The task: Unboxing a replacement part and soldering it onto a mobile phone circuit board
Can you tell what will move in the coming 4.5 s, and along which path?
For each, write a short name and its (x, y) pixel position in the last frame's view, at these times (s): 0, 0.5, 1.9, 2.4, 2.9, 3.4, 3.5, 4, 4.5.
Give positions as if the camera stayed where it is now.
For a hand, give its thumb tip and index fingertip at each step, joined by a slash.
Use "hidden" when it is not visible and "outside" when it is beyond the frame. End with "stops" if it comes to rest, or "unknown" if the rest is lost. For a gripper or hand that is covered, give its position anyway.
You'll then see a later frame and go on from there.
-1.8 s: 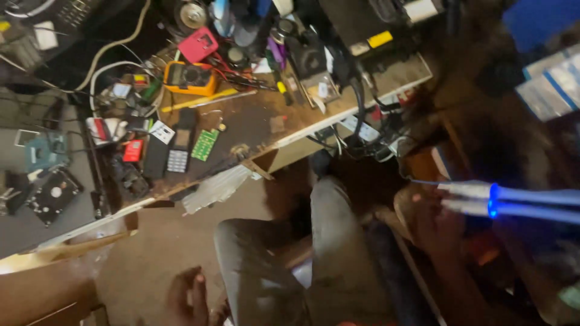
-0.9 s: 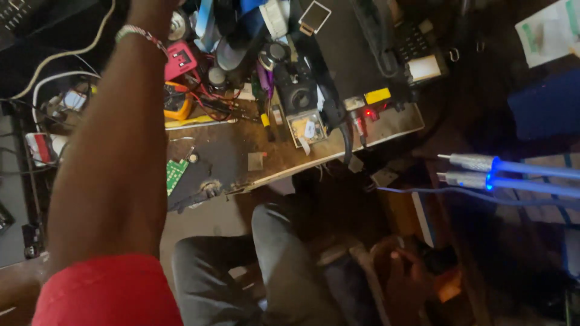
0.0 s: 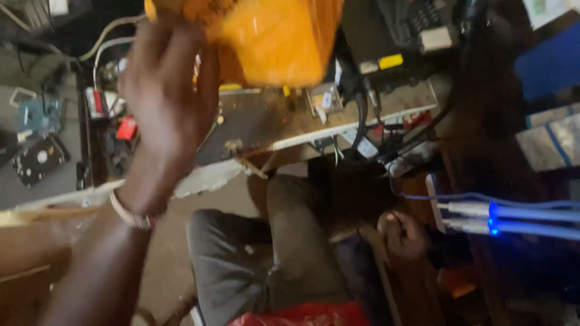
orange taped cardboard box: (267, 38) (289, 220) (299, 245) (303, 238) (303, 232) (304, 238) stops
left hand: (207, 42)/(198, 55) (275, 293)/(272, 279) (270, 253)/(270, 253) (258, 206)/(257, 199) (275, 238)/(288, 204) (250, 204)/(245, 189) (240, 199)/(236, 195) (246, 229)/(242, 241) (273, 241)/(277, 234)
right hand: (392, 218)/(390, 217) (346, 221)/(340, 190) (328, 222)/(320, 197) (334, 216)/(322, 198) (335, 218)/(322, 200) (335, 221)/(322, 201) stops

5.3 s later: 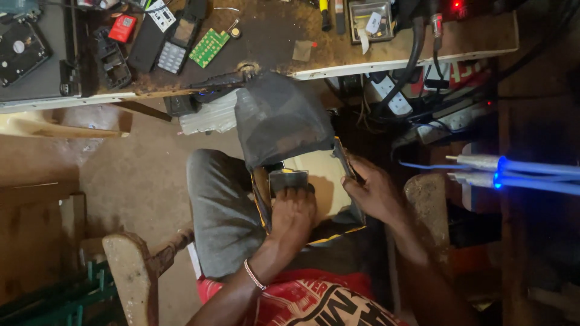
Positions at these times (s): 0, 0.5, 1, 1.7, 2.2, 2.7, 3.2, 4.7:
orange taped cardboard box: (308, 186) (307, 185) (307, 188) (309, 190) (305, 200) (306, 198) (304, 201) (301, 197)
small LCD screen with red tab: hidden hidden (312, 194) (288, 195) (235, 172) (258, 203) (250, 251) (333, 184)
left hand: (307, 207)/(308, 199) (319, 214)/(317, 207) (303, 183)/(288, 193) (281, 191)/(277, 181) (227, 165)/(222, 167) (258, 209)/(254, 202) (250, 252)/(250, 255) (259, 214)/(243, 198)
right hand: (346, 179)/(337, 155) (347, 180)/(335, 155) (346, 178)/(338, 153) (347, 179)/(339, 149) (345, 182)/(332, 156) (346, 180)/(332, 157) (341, 180)/(336, 155) (335, 189)/(328, 179)

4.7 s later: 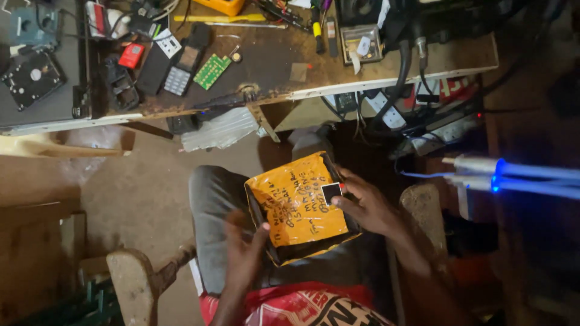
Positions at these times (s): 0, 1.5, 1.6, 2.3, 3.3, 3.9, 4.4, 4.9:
small LCD screen with red tab: (332, 194) (348, 195) (349, 193) (274, 237) (229, 212) (231, 184) (221, 200) (238, 184)
left hand: (262, 224)/(245, 210) outside outside (280, 235)/(272, 241) (228, 204)/(219, 219) (228, 182)/(221, 187) (217, 196)/(211, 205) (234, 180)/(228, 185)
right hand: (334, 198)/(327, 189) (351, 198)/(342, 190) (351, 197)/(343, 191) (286, 244)/(287, 243) (382, 139)/(375, 138) (428, 93)/(449, 68) outside unknown

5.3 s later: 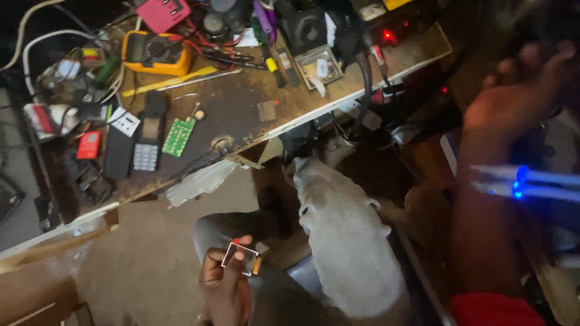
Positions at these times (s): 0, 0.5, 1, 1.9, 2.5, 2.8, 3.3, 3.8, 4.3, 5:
small LCD screen with red tab: (240, 258) (194, 221) (176, 141) (235, 130) (243, 124) (245, 137) (176, 124) (177, 124) (192, 135) (272, 137)
black-handled soldering iron: hidden (284, 134) (258, 102) (260, 104) (259, 106) (266, 120) (260, 129) (243, 115) (242, 110) (274, 107)
green phone circuit board: (179, 137) (179, 137) (184, 129) (178, 124) (178, 124) (178, 124) (179, 113) (181, 113) (189, 119) (185, 112)
left hand: (237, 253)/(231, 265) (195, 218)/(195, 228) (182, 141)/(175, 153) (226, 135)/(235, 133) (234, 123)/(225, 108) (239, 127)/(221, 112) (183, 133)/(166, 120) (191, 128)/(168, 117) (208, 134)/(185, 126) (204, 131)/(211, 121)
right hand: (562, 57)/(552, 53) (311, 144)/(297, 123) (270, 116)/(269, 100) (288, 125)/(278, 111) (276, 146)/(269, 115) (283, 132)/(270, 143) (288, 145)/(282, 122) (267, 133)/(256, 113) (265, 132)/(251, 116) (289, 137)/(282, 128)

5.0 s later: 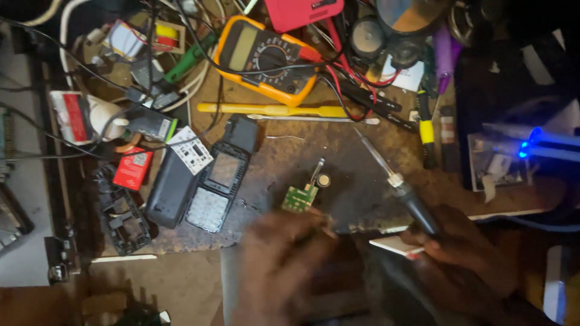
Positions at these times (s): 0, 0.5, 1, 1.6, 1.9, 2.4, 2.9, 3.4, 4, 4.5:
small LCD screen with red tab: (395, 245) (392, 240) (392, 242) (379, 260) (334, 243) (302, 221) (278, 244) (296, 264) (298, 219) (307, 224)
black-handled soldering iron: (411, 201) (405, 195) (406, 201) (388, 233) (380, 227) (386, 214) (396, 229) (396, 246) (392, 238) (390, 239)
green phone circuit board: (298, 201) (294, 205) (311, 199) (303, 199) (303, 199) (310, 195) (299, 201) (300, 204) (307, 195) (307, 194)
left hand: (329, 256)/(337, 232) (283, 233)/(313, 193) (310, 218)/(299, 187) (408, 285)/(373, 237) (359, 262)/(328, 222) (319, 230)/(293, 203) (303, 258)/(265, 228) (318, 275)/(285, 250) (321, 231)/(287, 202) (327, 237)/(300, 207)
right hand: (424, 261)/(419, 246) (415, 253)/(417, 238) (423, 262)/(422, 245) (401, 289)/(395, 264) (390, 283)/(398, 270) (419, 260)/(413, 224) (435, 266)/(426, 230) (416, 279)/(423, 248) (411, 267)/(410, 234) (411, 269)/(407, 236)

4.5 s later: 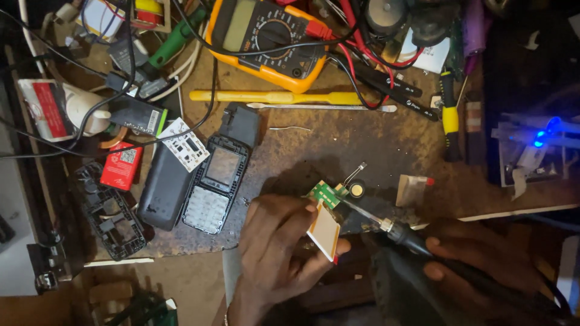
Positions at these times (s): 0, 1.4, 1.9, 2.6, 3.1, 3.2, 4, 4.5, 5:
small LCD screen with red tab: (324, 232) (325, 222) (325, 214) stops
left hand: (345, 246)/(315, 213) (345, 235)/(316, 207) (343, 225)/(317, 200) (345, 221)/(316, 197) stops

